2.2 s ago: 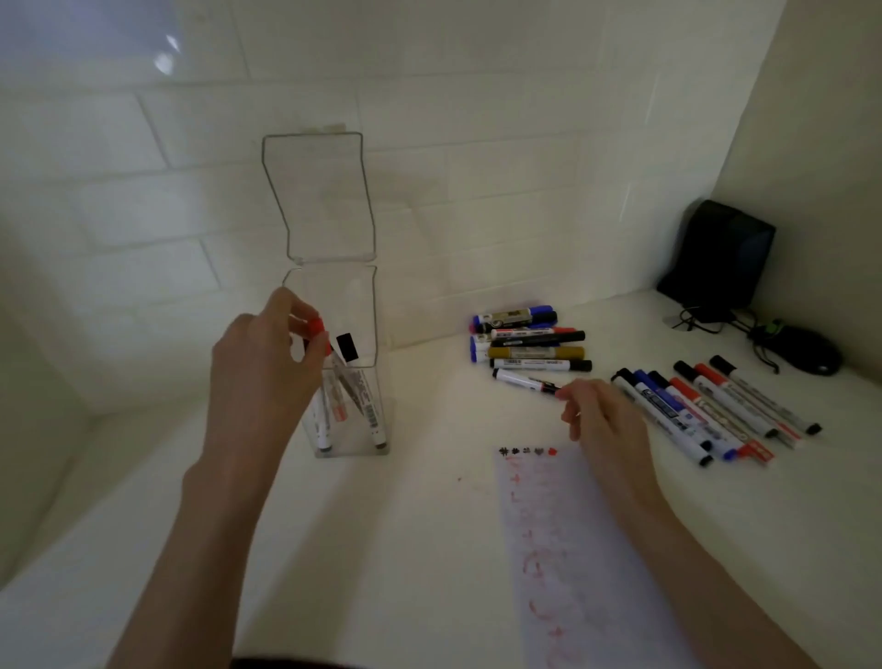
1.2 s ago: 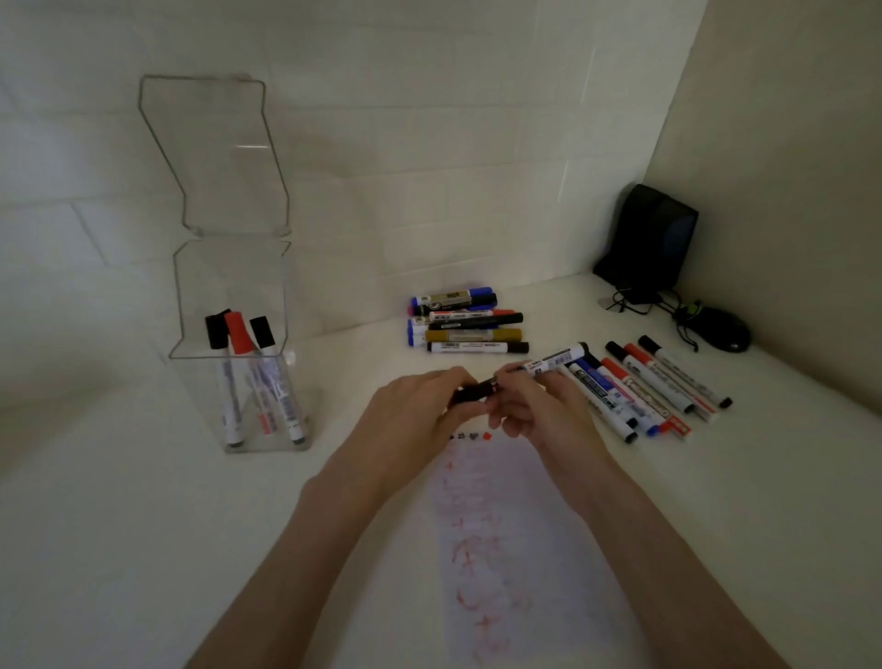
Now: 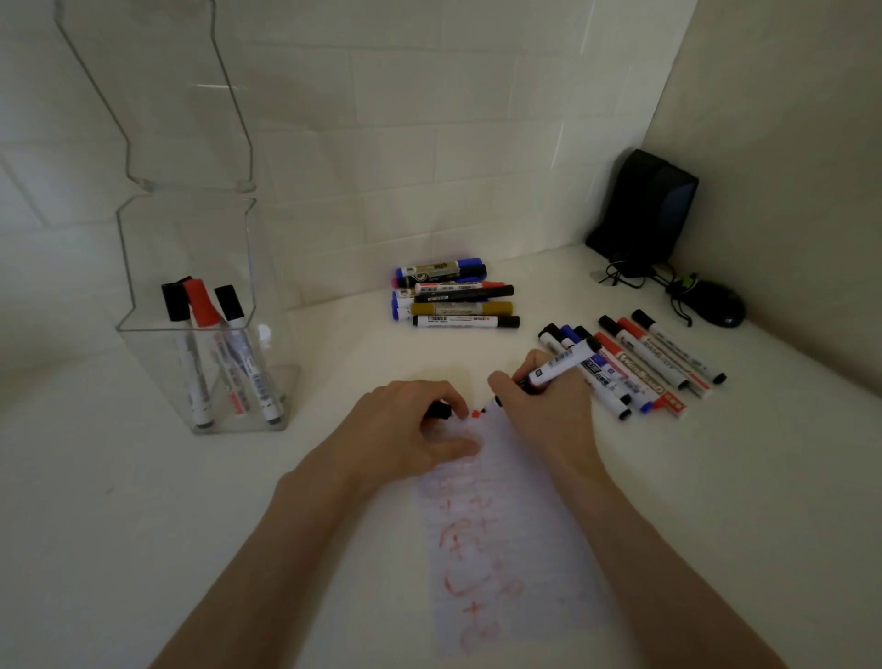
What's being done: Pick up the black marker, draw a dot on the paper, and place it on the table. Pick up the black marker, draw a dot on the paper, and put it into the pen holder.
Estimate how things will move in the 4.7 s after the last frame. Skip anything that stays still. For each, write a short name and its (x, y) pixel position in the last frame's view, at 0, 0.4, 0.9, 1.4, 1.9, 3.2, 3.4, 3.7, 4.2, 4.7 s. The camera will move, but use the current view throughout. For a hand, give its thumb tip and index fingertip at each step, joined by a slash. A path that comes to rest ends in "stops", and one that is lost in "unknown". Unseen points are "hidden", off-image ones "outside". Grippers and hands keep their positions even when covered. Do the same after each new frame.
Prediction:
white marker with long black cap: (543, 375) (547, 373) (548, 372) (547, 372) (556, 361) (557, 362) (569, 370) (601, 408) stops
white marker with short black cap: (466, 321) (466, 321) (466, 321) (466, 321) (466, 321) (466, 321) (466, 321) (466, 321) (459, 343) (508, 350)
yellow-brown marker: (462, 309) (462, 309) (462, 309) (462, 309) (462, 309) (462, 309) (462, 309) (462, 309) (462, 309) (473, 343)
left hand: (486, 444)/(469, 412) (483, 444)/(467, 411) (483, 443)/(466, 413) (484, 444)/(467, 413) (454, 398)/(448, 380) (424, 359)/(431, 330) (418, 362)/(436, 345) (411, 366)/(436, 348) (414, 372)/(438, 351) (465, 375)/(464, 361)
right hand: (498, 382)/(519, 396) (501, 380)/(525, 397) (505, 381)/(529, 396) (505, 381)/(527, 395) (497, 343)/(505, 354) (552, 368)/(561, 363) (571, 386)/(583, 374) (533, 359)/(539, 326) (469, 351)/(477, 332) (494, 342)/(486, 356)

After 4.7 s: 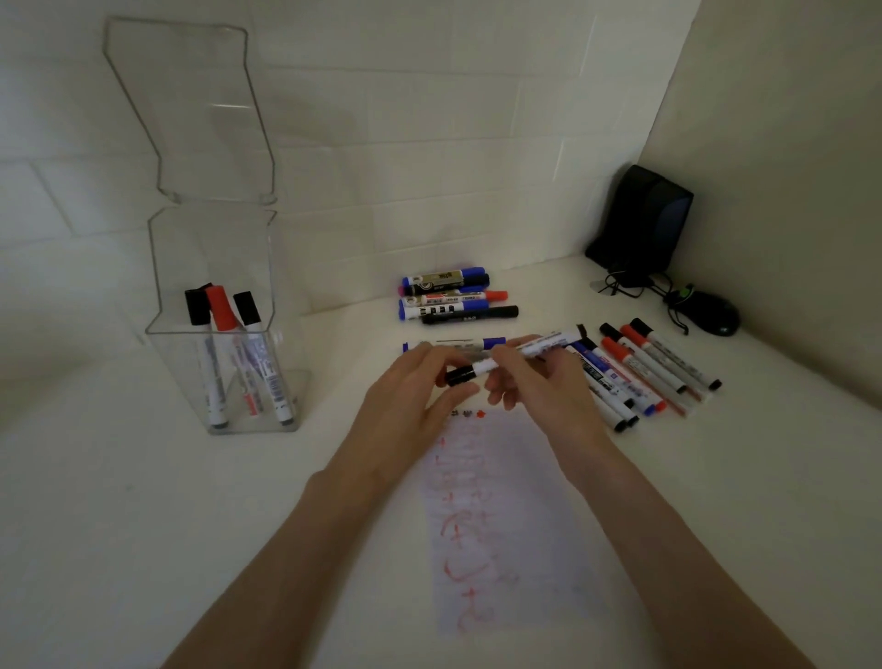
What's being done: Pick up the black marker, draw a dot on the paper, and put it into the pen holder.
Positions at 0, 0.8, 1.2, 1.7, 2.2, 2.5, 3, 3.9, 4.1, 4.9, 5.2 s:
white marker with short black cap: (513, 355) (527, 348) (624, 319) (582, 345) (556, 375) (553, 376) (551, 377) (585, 357) (562, 348) (521, 360) (511, 364)
yellow-brown marker: (480, 351) (496, 399) (483, 406) (476, 381) (470, 356) stops
white marker with blue cap: (455, 345) (455, 345) (455, 345) (461, 371) (455, 341) stops
left hand: (471, 379)/(469, 366) (476, 370)/(474, 405) (430, 354)/(438, 387) (489, 443)/(476, 383) (492, 446)/(481, 404) (493, 445)/(485, 408) (490, 446)/(483, 407) (446, 386)/(460, 368) (452, 390)/(456, 369) (451, 380)/(457, 368) (446, 381)/(452, 364)
right hand: (499, 348)/(490, 361) (505, 339)/(498, 363) (612, 299)/(594, 314) (549, 336)/(544, 347) (509, 378)/(527, 392) (510, 384)/(529, 394) (508, 389)/(530, 398) (529, 341)/(539, 349) (535, 338)/(519, 352) (502, 360)/(493, 357) (490, 364)/(485, 361)

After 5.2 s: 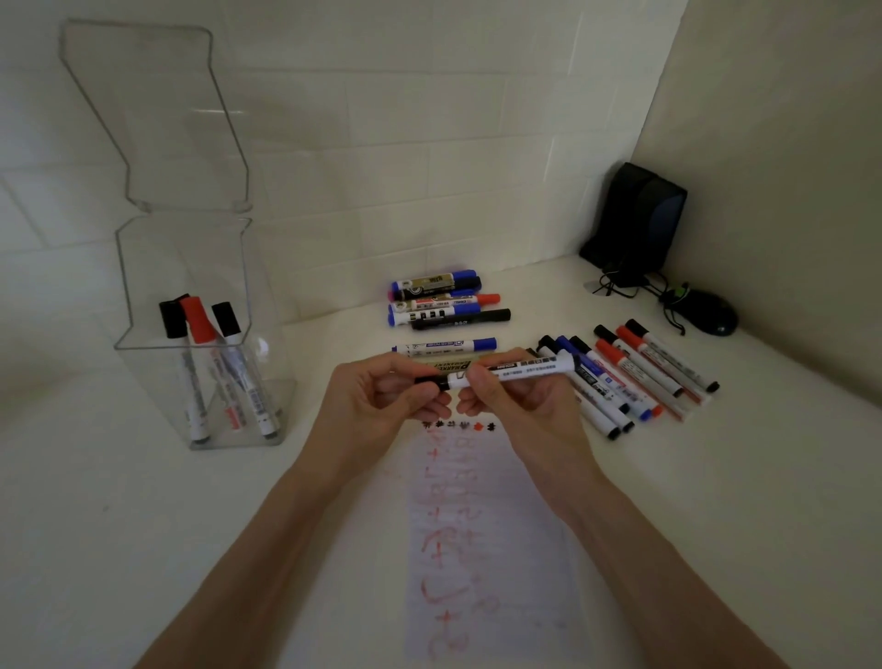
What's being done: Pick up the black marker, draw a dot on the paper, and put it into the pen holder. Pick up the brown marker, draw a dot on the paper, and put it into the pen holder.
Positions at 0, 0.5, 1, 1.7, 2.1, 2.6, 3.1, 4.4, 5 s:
white marker with short black cap: (496, 374) (458, 347) (144, 264) (198, 374) stops
yellow-brown marker: (462, 363) (462, 363) (462, 363) (457, 376) (491, 332) (524, 363) (570, 352) (532, 383) (528, 387)
left hand: (433, 390)/(439, 372) (399, 337)/(406, 336) (75, 170)/(46, 153) (195, 309)/(176, 305) (293, 302)/(303, 275) (486, 388)/(482, 403) (496, 447)/(493, 406) (486, 473)/(468, 415) (486, 472)/(468, 414)
right hand: (478, 373)/(473, 369) (505, 348)/(477, 342) (499, 346)/(465, 357) (491, 380)/(491, 354) (491, 357)/(494, 357) (508, 342)/(505, 391) (553, 329)/(535, 349) (493, 387)/(518, 400) (488, 391)/(513, 405)

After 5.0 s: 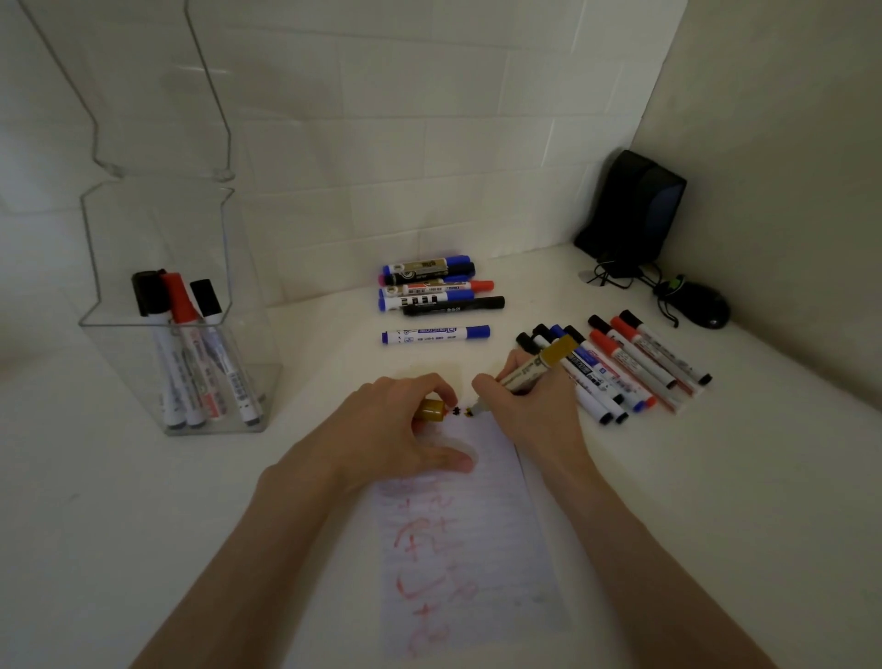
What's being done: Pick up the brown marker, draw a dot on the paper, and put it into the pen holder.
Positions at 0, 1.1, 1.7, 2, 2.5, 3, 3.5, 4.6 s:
yellow-brown marker: (524, 375) (530, 346) (500, 371) (496, 372) (455, 391) (431, 409) (451, 359) (181, 349)
left hand: (479, 462)/(461, 402) (442, 376)/(446, 365) (440, 367)/(459, 358) (438, 370)/(457, 360) (386, 307)/(448, 319) (382, 321)/(438, 348) (426, 355)/(423, 353) (193, 296)/(184, 277)
right hand: (481, 379)/(507, 394) (495, 333)/(492, 340) (535, 347)/(501, 368) (534, 346)/(496, 374) (482, 358)/(463, 404) (434, 391)/(429, 414) (470, 347)/(453, 347) (492, 334)/(472, 335)

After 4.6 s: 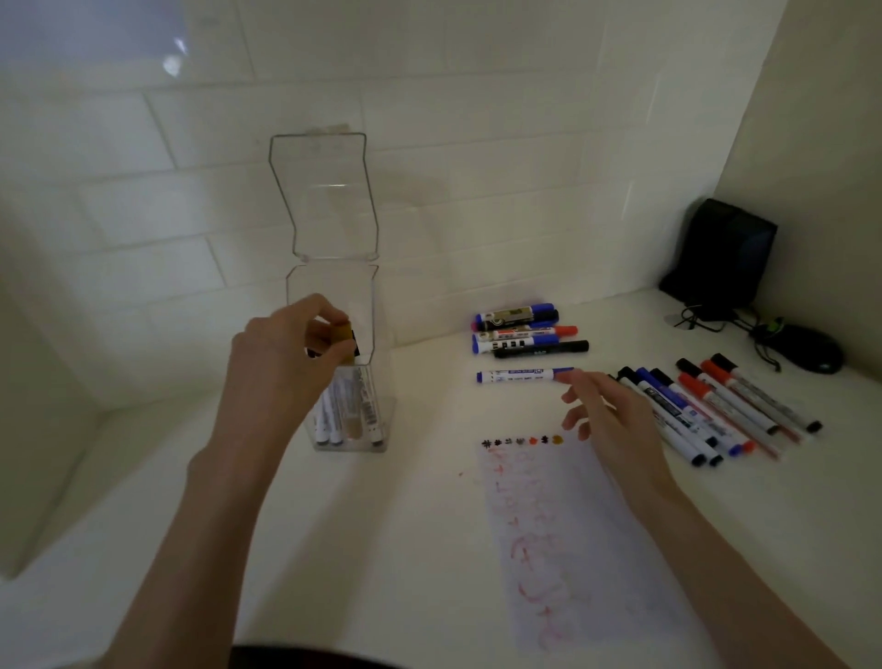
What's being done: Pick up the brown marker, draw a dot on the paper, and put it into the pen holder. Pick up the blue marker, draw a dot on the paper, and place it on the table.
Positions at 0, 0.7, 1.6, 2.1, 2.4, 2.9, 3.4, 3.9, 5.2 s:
white marker with blue cap: (525, 375) (524, 382) (582, 387) (600, 392) (600, 396) (692, 372) (632, 406) (623, 409) (642, 404)
left hand: (351, 344)/(348, 331) (350, 319)/(366, 299) (540, 408)/(536, 406) (557, 413)/(547, 451) (572, 424)/(558, 425) (537, 408)/(520, 444) (585, 486)/(573, 447) (580, 491)/(582, 446) (575, 481)/(573, 431)
right hand: (579, 375)/(560, 376) (576, 394)/(572, 376) (562, 376)/(556, 400) (581, 376)/(572, 401) (580, 381)/(572, 403) (685, 347)/(669, 373) (588, 394)/(603, 408) (581, 413)/(604, 421) (600, 399)/(619, 410)

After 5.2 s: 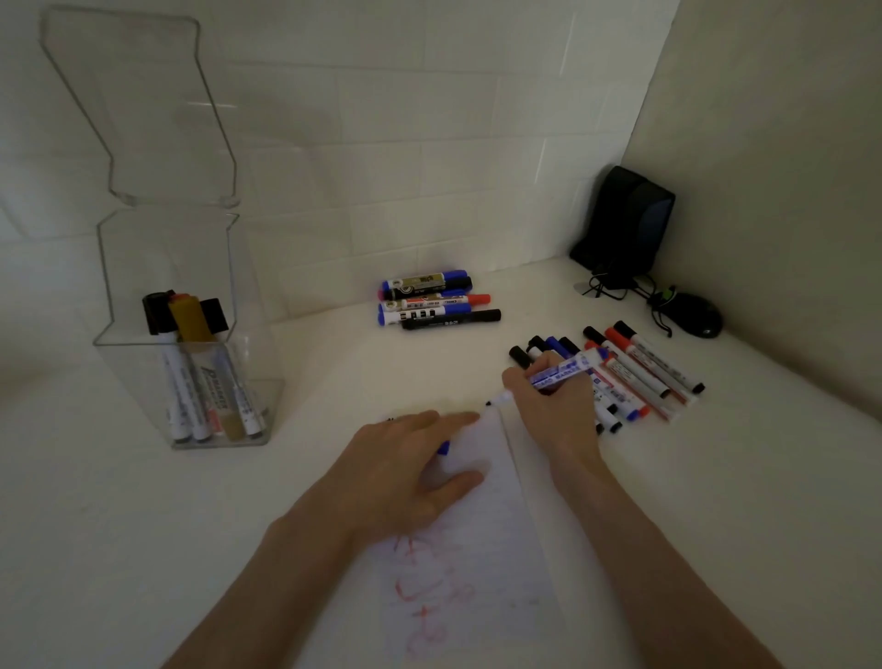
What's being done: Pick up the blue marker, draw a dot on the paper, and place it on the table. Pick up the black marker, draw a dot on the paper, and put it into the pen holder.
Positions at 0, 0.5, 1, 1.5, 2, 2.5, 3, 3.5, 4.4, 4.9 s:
white marker with blue cap: (549, 377) (528, 364) (473, 386) (471, 400) (470, 408) (542, 379) (562, 399) stops
all-black marker: (451, 320) (451, 320) (451, 320) (451, 320) (451, 320) (451, 320) (443, 324) (441, 333) (560, 357) (536, 367)
left hand: (479, 463)/(479, 407) (431, 395)/(427, 393) (420, 390)/(432, 382) (422, 387)/(439, 386) (429, 385)/(431, 352) (408, 383)/(426, 367) (401, 392)/(425, 370) (436, 376)/(429, 357) (467, 434)/(453, 409) (487, 463)/(475, 417)
right hand: (509, 372)/(527, 382) (500, 347)/(491, 360) (499, 353)/(469, 382) (492, 377)/(480, 405) (481, 411)/(479, 408) (541, 391)/(541, 372) (451, 326)/(453, 298) (442, 323)/(439, 336) (518, 345)/(526, 352) (494, 371)/(505, 385)

